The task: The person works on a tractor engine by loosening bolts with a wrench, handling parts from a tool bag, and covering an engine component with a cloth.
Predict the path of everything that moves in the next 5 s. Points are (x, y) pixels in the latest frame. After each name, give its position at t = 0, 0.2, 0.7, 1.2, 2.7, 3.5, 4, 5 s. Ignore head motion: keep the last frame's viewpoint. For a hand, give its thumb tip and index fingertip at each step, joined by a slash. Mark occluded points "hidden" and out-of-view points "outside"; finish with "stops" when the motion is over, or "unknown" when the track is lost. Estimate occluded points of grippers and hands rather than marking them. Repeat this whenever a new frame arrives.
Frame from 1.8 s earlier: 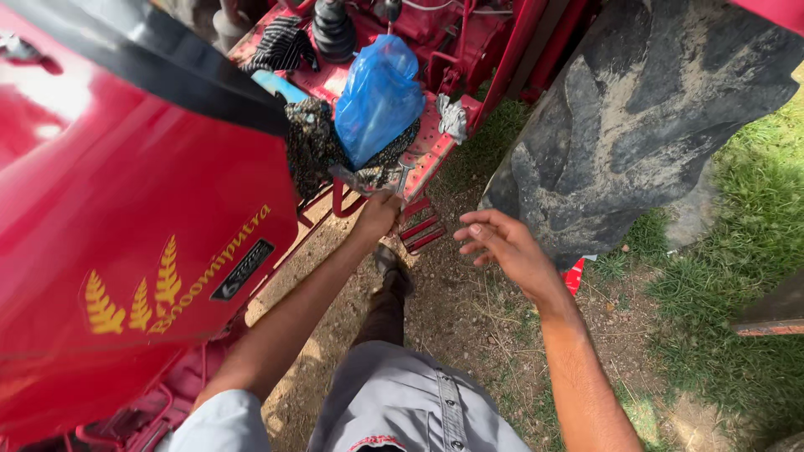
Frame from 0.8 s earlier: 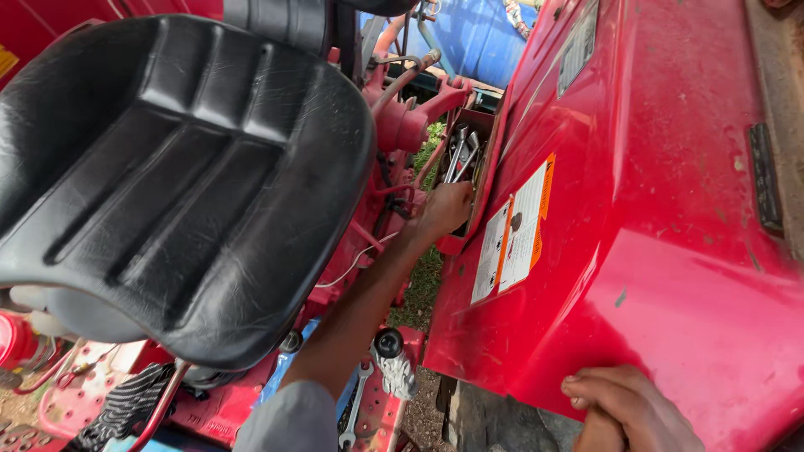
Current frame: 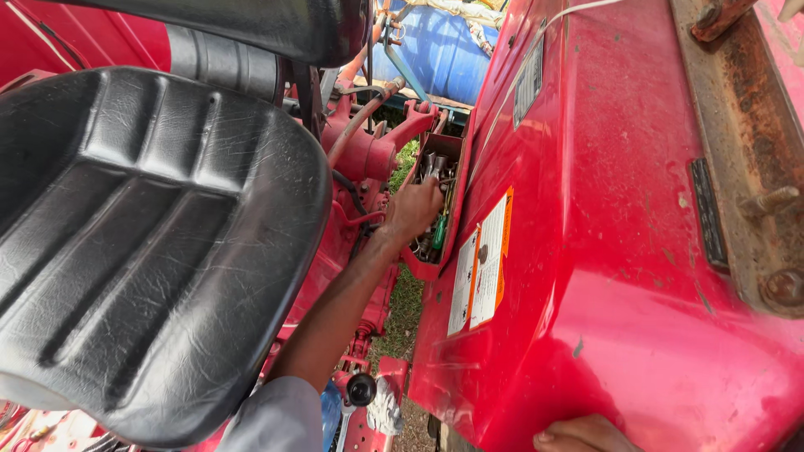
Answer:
self-adjusting wrench with red and black handle: hidden (420, 173) (400, 263) outside outside hidden hidden hidden
left hand: (435, 188)/(431, 186) (400, 169)/(407, 158) (325, 416)/(340, 329) outside outside unknown
right hand: (547, 436)/(547, 424) (541, 451)/(534, 429) (577, 396)/(553, 386) outside outside outside unknown

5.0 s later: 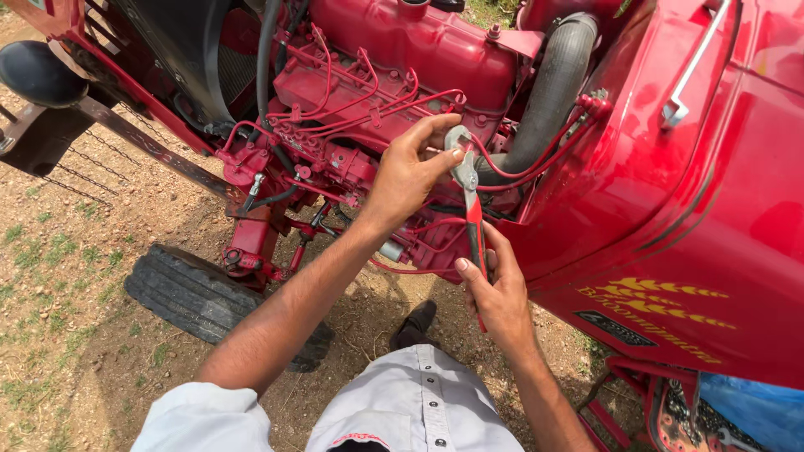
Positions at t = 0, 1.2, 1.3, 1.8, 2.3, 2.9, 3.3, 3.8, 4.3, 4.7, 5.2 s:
self-adjusting wrench with red and black handle: (474, 220) (454, 90) (449, 91) (462, 94) (446, 91) (434, 63) (424, 48) (424, 41) (422, 38) (426, 32) (485, 87)
left hand: (457, 152)/(457, 117) (471, 46)/(476, 39) (468, 45)/(472, 31) (486, 70)/(475, 31) (482, 67)/(479, 32) (450, 75)/(453, 55) (419, 61)/(432, 32) (411, 60)/(429, 29) (408, 55)/(429, 25) (411, 51)/(431, 23) (487, 102)/(489, 78)
right hand: (458, 264)/(473, 228) (455, 86)/(444, 82) (453, 84)/(441, 81) (466, 82)/(451, 82) (437, 77)/(429, 79) (404, 71)/(395, 74) (482, 68)/(479, 69) (473, 65)/(482, 65) (478, 72)/(482, 71) (477, 74)/(479, 73) (496, 72)/(491, 73)

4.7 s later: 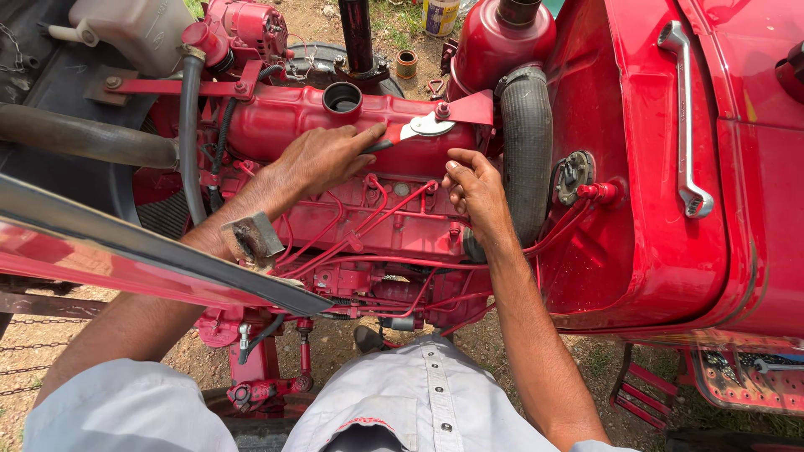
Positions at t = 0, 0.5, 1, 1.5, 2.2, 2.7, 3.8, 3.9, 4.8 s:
self-adjusting wrench with red and black handle: (378, 141) (468, 182) (458, 186) (459, 182) (448, 177) (452, 177) (426, 190) stops
left hand: (369, 165)/(379, 129) (481, 207)/(466, 170) (411, 123)/(414, 100) (438, 128)/(436, 107) (417, 111)/(427, 103) (413, 93)/(417, 103) (411, 99)/(420, 90) (411, 99)/(422, 88) (411, 104)/(420, 59)
right hand: (450, 166)/(448, 156) (474, 165)/(464, 159) (466, 211)/(454, 210) (466, 211)/(453, 203) (455, 209)/(436, 211) (451, 213)/(435, 212) (424, 209)/(412, 205) (423, 208)/(410, 205) (417, 209)/(405, 205)

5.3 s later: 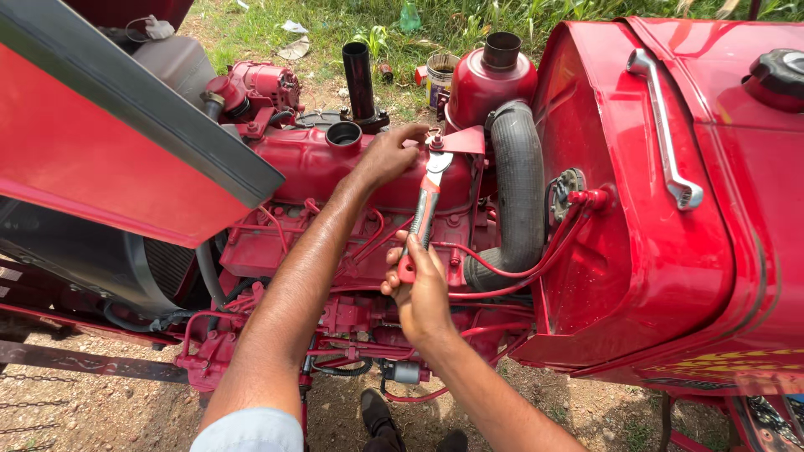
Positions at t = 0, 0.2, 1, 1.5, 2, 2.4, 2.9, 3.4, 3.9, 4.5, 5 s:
self-adjusting wrench with red and black handle: (425, 210) (449, 208) (422, 198) (404, 200) (359, 260) (279, 210) (279, 184) (275, 180) (296, 174) (305, 174) (304, 173)
left hand: (413, 153)/(424, 124) (419, 151)/(427, 138) (431, 135)/(434, 139) (450, 147)/(453, 133) (358, 182)/(340, 158) (246, 192)/(249, 187) (249, 182)/(251, 177) (248, 177)/(248, 166) (267, 154)/(279, 147) (270, 143)/(275, 138) (274, 137)/(275, 132)
right hand: (419, 237)/(403, 234) (461, 235)/(443, 234) (408, 228)/(397, 226) (380, 219)/(378, 227) (362, 313)/(353, 310) (289, 232)/(284, 238) (301, 184)/(290, 205) (303, 188)/(293, 203) (295, 172)/(305, 187) (306, 153)/(320, 168) (319, 123)/(319, 134)

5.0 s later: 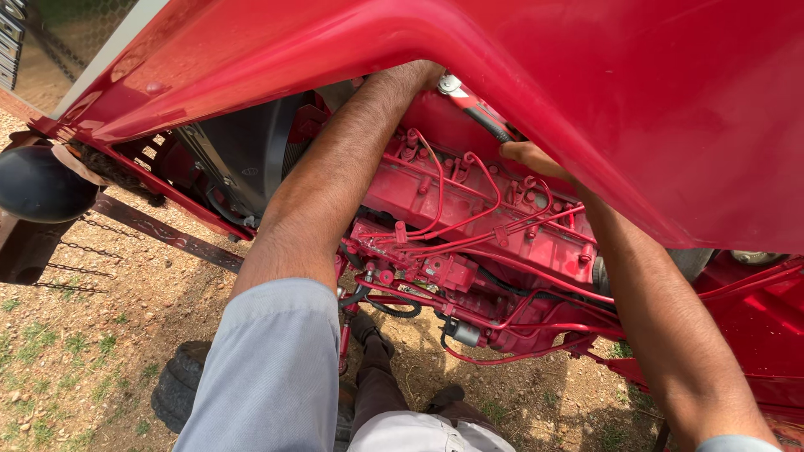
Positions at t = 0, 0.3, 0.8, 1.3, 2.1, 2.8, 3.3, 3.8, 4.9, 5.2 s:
self-adjusting wrench with red and black handle: (485, 118) (480, 111) (472, 132) (486, 104) (464, 108) (482, 111) (493, 114) (505, 105) (446, 129) (432, 130)
left hand: (441, 56)/(440, 50) (435, 47)/(432, 39) (443, 41)/(438, 32) (429, 50)/(418, 29) (421, 91)/(420, 84) (414, 100)/(416, 68) (446, 76)/(427, 55) unknown
right hand: (591, 79)/(570, 90) (615, 84)/(590, 85) (496, 160)/(512, 153) (505, 134)/(516, 125) (471, 132)/(476, 83) (488, 142)/(496, 102) (499, 139)/(528, 136) (517, 129)/(540, 115) (441, 146)/(435, 147) (422, 144)/(416, 146)

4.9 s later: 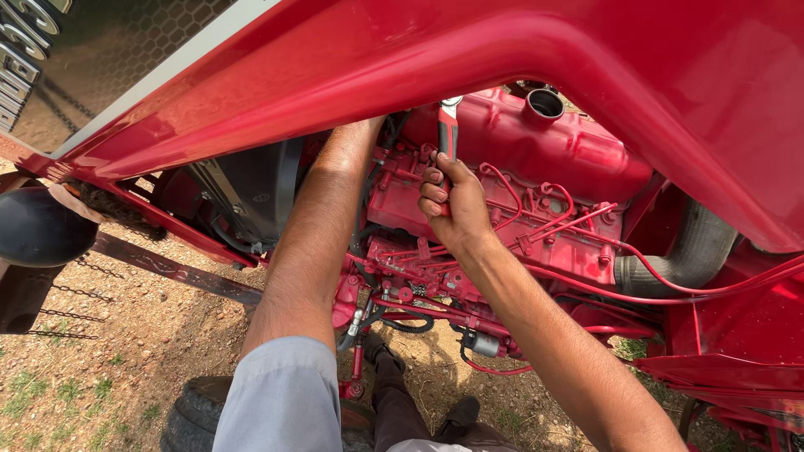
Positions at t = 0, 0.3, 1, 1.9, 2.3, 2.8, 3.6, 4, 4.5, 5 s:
self-adjusting wrench with red and black handle: (447, 141) (434, 142) (392, 130) (513, 137) (482, 146) (460, 150) (423, 144) (503, 131) (489, 133) (480, 134)
right hand: (444, 156)/(438, 158) (425, 156)/(419, 158) (384, 112)/(374, 122) (538, 143)/(519, 161) (503, 158)/(483, 173) (471, 160)/(452, 170) (426, 149)/(408, 157) (536, 137)/(518, 157) (521, 148)/(503, 167) (509, 148)/(493, 164)

